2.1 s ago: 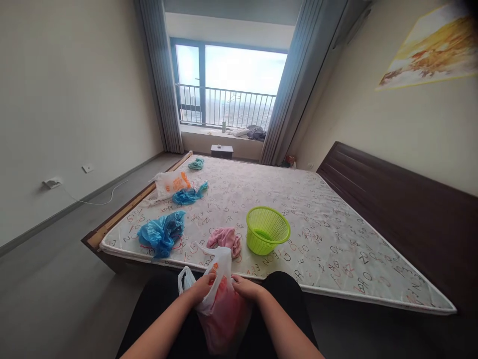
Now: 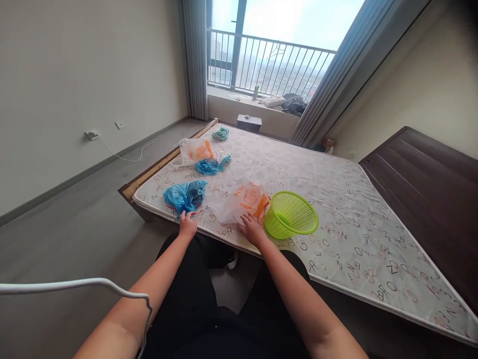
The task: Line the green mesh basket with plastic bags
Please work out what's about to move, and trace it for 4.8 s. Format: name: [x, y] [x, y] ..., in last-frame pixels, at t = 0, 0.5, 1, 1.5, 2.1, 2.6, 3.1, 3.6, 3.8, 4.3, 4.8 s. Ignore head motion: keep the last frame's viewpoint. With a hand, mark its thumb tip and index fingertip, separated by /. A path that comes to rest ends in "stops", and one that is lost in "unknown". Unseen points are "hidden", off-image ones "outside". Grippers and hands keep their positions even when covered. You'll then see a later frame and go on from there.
blue bag with red drawstring: [185, 195] [185, 195] [185, 195] [185, 195] [185, 195] [185, 199] [199, 229] [220, 246] [222, 246] stops
left hand: [197, 220]/[196, 215] [194, 216]/[190, 211] [182, 214]/[183, 212] [193, 216]/[191, 214] [189, 223]/[189, 216] [188, 223]/[189, 221] [223, 246]/[221, 245] [238, 261]/[233, 261] [241, 261]/[236, 260] [240, 257]/[237, 258] [227, 251]/[230, 251]
right hand: [242, 229]/[240, 218] [257, 256]/[251, 255] [251, 257]/[246, 257] [249, 257]/[244, 257] [241, 258]/[237, 259] [243, 258]/[238, 258] [229, 257]/[227, 246] [246, 249]/[245, 249] [248, 254]/[247, 244] [248, 257]/[245, 255] [250, 252]/[249, 248]

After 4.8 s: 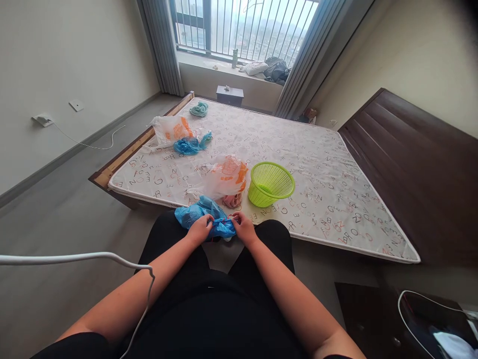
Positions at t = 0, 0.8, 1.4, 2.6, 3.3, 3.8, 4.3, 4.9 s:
left hand: [211, 222]/[214, 222] [222, 226]/[221, 227] [219, 223]/[218, 223] [222, 226]/[218, 225] [223, 226]/[221, 220] [223, 230]/[220, 231] stops
right hand: [232, 219]/[231, 217] [229, 227]/[226, 220] [223, 227]/[223, 225] [221, 227]/[217, 226] [222, 228]/[220, 227] [225, 224]/[227, 223] stops

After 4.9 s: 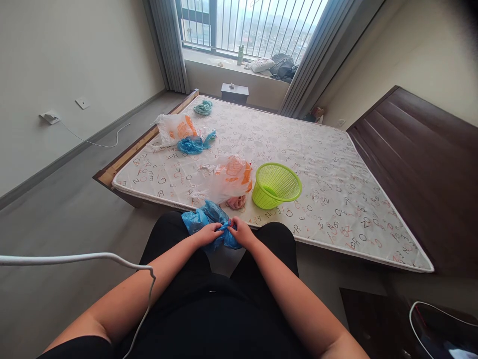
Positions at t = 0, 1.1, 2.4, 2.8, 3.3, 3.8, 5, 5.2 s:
left hand: [224, 232]/[224, 233] [223, 234]/[224, 235] [223, 234]/[224, 235] [223, 234]/[223, 236] [222, 234]/[223, 236] [222, 235]/[223, 236] [222, 230]/[223, 232] [221, 224]/[220, 224]

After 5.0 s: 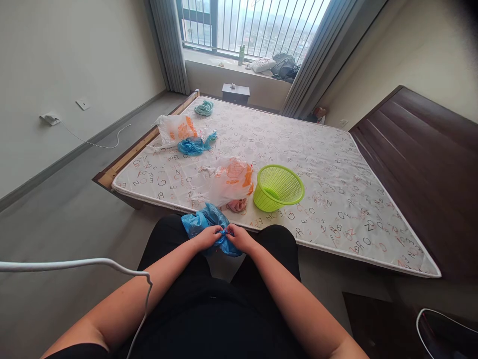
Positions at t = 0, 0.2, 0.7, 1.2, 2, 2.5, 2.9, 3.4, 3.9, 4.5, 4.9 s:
blue bag with red drawstring: [209, 221] [209, 222] [216, 223] [219, 222] [218, 230] [227, 228] [228, 230] [210, 224] [210, 223] [219, 230] [218, 229]
left hand: [222, 234]/[224, 236] [222, 228]/[220, 228] [206, 214]/[208, 212] unknown
right hand: [227, 235]/[226, 234] [230, 229]/[232, 227] [252, 216]/[250, 215] [267, 212]/[263, 214] [265, 223]/[256, 213] [283, 220]/[284, 221] [265, 225]/[263, 228] [220, 227]/[222, 228] [221, 231]/[220, 237] [241, 215]/[242, 217] [223, 231]/[226, 230]

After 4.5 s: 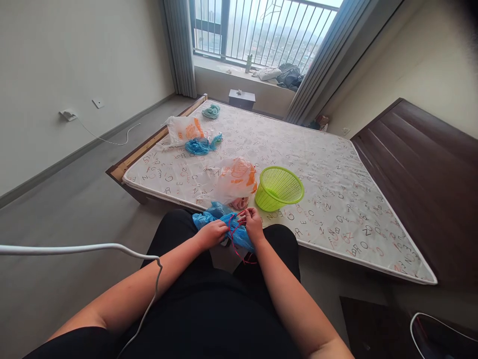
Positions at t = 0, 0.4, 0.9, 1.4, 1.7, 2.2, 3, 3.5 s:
blue bag with red drawstring: [223, 223] [222, 222] [223, 228] [224, 228] [222, 225] [230, 226] [230, 237] [223, 234]
left hand: [226, 232]/[229, 234] [227, 233]/[230, 234] [225, 219]/[223, 219] [215, 209]/[213, 212] [200, 204]/[200, 206] [191, 203]/[191, 202] [219, 217]/[221, 218] [228, 219]/[231, 221]
right hand: [244, 209]/[245, 212] [226, 224]/[229, 224] [227, 221]/[231, 222] [230, 217]/[233, 219] [241, 213]/[242, 214] [253, 208]/[252, 209] [242, 214]/[241, 220] [246, 211]/[238, 217]

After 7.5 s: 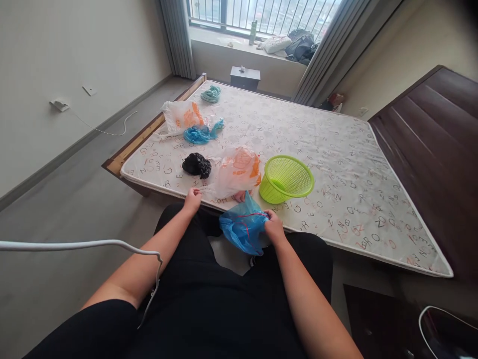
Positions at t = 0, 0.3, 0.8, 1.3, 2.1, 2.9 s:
blue bag with red drawstring: [243, 226] [255, 218] [252, 212] [253, 206] [249, 220] [241, 216]
left hand: [203, 194]/[200, 190] [236, 249]/[235, 244] [248, 220]/[248, 218] [242, 210]/[242, 210] [228, 201]/[226, 199] [212, 201]/[211, 196]
right hand: [264, 222]/[260, 214] [264, 211]/[265, 206] [258, 216]/[262, 201] [227, 241]/[223, 231] [275, 216]/[272, 211] [284, 218]/[285, 209]

